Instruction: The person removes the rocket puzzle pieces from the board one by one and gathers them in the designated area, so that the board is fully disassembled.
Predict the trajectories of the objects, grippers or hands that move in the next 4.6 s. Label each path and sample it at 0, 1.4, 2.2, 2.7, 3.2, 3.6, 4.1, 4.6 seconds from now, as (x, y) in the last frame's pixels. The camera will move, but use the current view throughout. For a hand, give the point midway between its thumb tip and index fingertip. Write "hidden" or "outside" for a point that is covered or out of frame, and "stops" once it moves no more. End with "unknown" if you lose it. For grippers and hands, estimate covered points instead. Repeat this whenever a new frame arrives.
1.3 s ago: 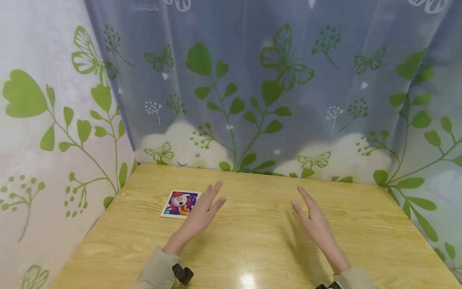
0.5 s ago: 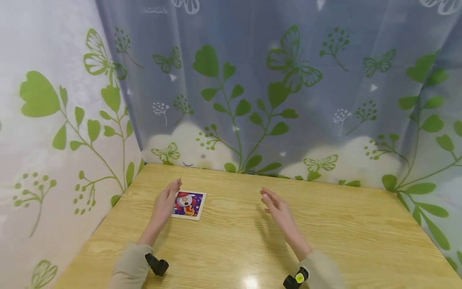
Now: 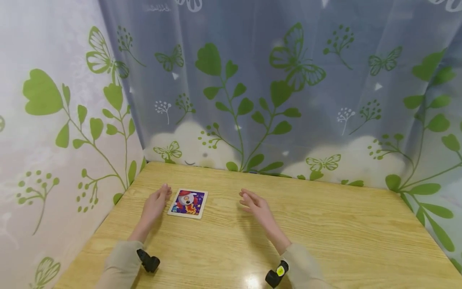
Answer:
square wooden puzzle board: (188, 203) (193, 203) (199, 205) (203, 207) (210, 208) (214, 209) (220, 210) (223, 211)
red corner puzzle piece: (184, 193) (189, 194) (195, 195) (199, 197) (205, 199) (208, 199) (213, 200) (217, 202)
purple, white and red puzzle piece: (192, 195) (196, 196) (203, 197) (207, 199) (213, 200) (217, 201) (222, 202) (225, 203)
dark purple corner puzzle piece: (200, 196) (204, 197) (211, 198) (215, 199) (222, 200) (225, 202) (230, 202) (234, 203)
left hand: (172, 183) (177, 186) (183, 189) (186, 191) (192, 193) (195, 193) (200, 195) (203, 195)
right hand: (242, 190) (220, 196) (222, 197) (226, 198) (233, 198) (238, 198) (243, 199) (246, 200)

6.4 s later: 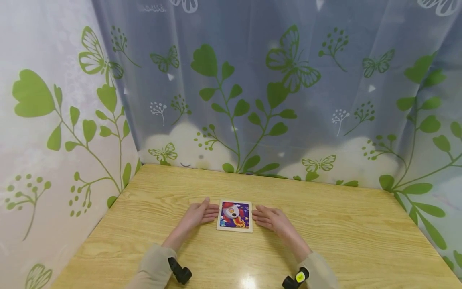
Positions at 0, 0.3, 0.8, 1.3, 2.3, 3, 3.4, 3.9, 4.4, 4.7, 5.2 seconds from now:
square wooden puzzle board: (235, 216) (237, 217) (242, 218) (248, 220) (257, 227) (260, 228) stops
red corner puzzle piece: (227, 206) (229, 206) (234, 208) (240, 210) (248, 215) (251, 216) stops
purple, white and red puzzle piece: (236, 207) (238, 208) (243, 209) (248, 212) (258, 216) (260, 218) stops
dark purple corner puzzle piece: (245, 208) (247, 208) (251, 210) (257, 212) (267, 218) (270, 219) stops
left hand: (214, 200) (216, 200) (221, 202) (226, 203) (235, 207) (237, 209) (238, 210) (238, 210) (250, 217) (256, 227) unknown
right hand: (257, 203) (260, 204) (265, 206) (271, 208) (280, 214) (283, 215) (283, 216) (283, 217) (286, 209) (281, 200) (260, 199)

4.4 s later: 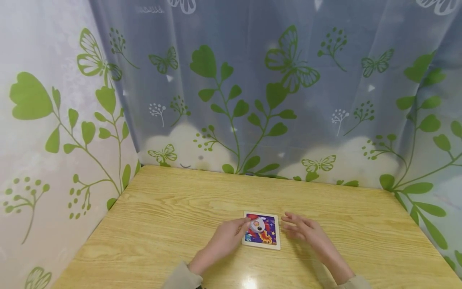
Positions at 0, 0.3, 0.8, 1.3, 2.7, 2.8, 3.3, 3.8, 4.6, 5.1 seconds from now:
left hand: (250, 218) (256, 228) unknown
right hand: (286, 210) (281, 201) (260, 200) (249, 204) (246, 208) stops

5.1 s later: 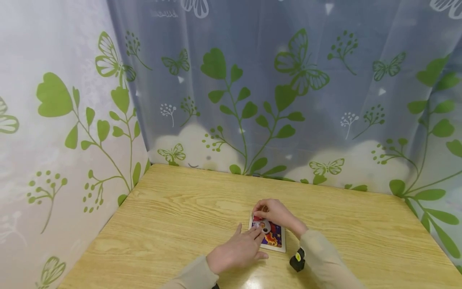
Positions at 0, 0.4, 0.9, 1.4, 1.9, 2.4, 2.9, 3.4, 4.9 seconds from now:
red corner puzzle piece: (258, 217) (262, 214) (289, 213) (308, 216) stops
right hand: (253, 209) (258, 205) (282, 202) (301, 206) (302, 211) (300, 210) (303, 203) (302, 200) (262, 212)

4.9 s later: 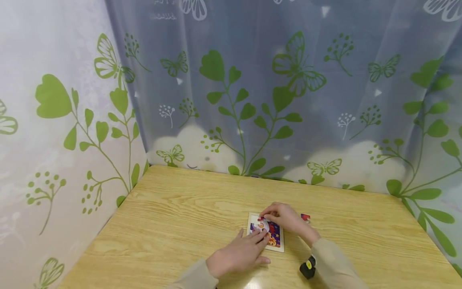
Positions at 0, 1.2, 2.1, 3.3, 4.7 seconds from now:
purple, white and red puzzle piece: (265, 222) (265, 220) (269, 218) (308, 214) (327, 221)
right hand: (261, 212) (262, 212) (270, 209) (308, 205) (325, 216)

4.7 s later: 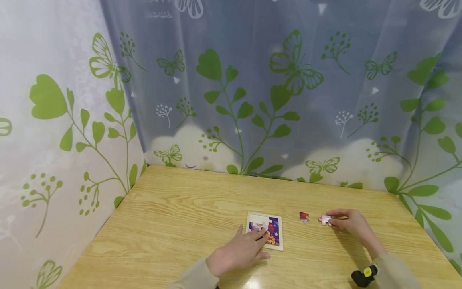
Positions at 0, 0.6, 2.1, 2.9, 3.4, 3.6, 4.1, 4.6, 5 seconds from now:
right hand: (323, 214) (322, 214) (307, 204) (277, 209) (271, 216) (271, 220) stops

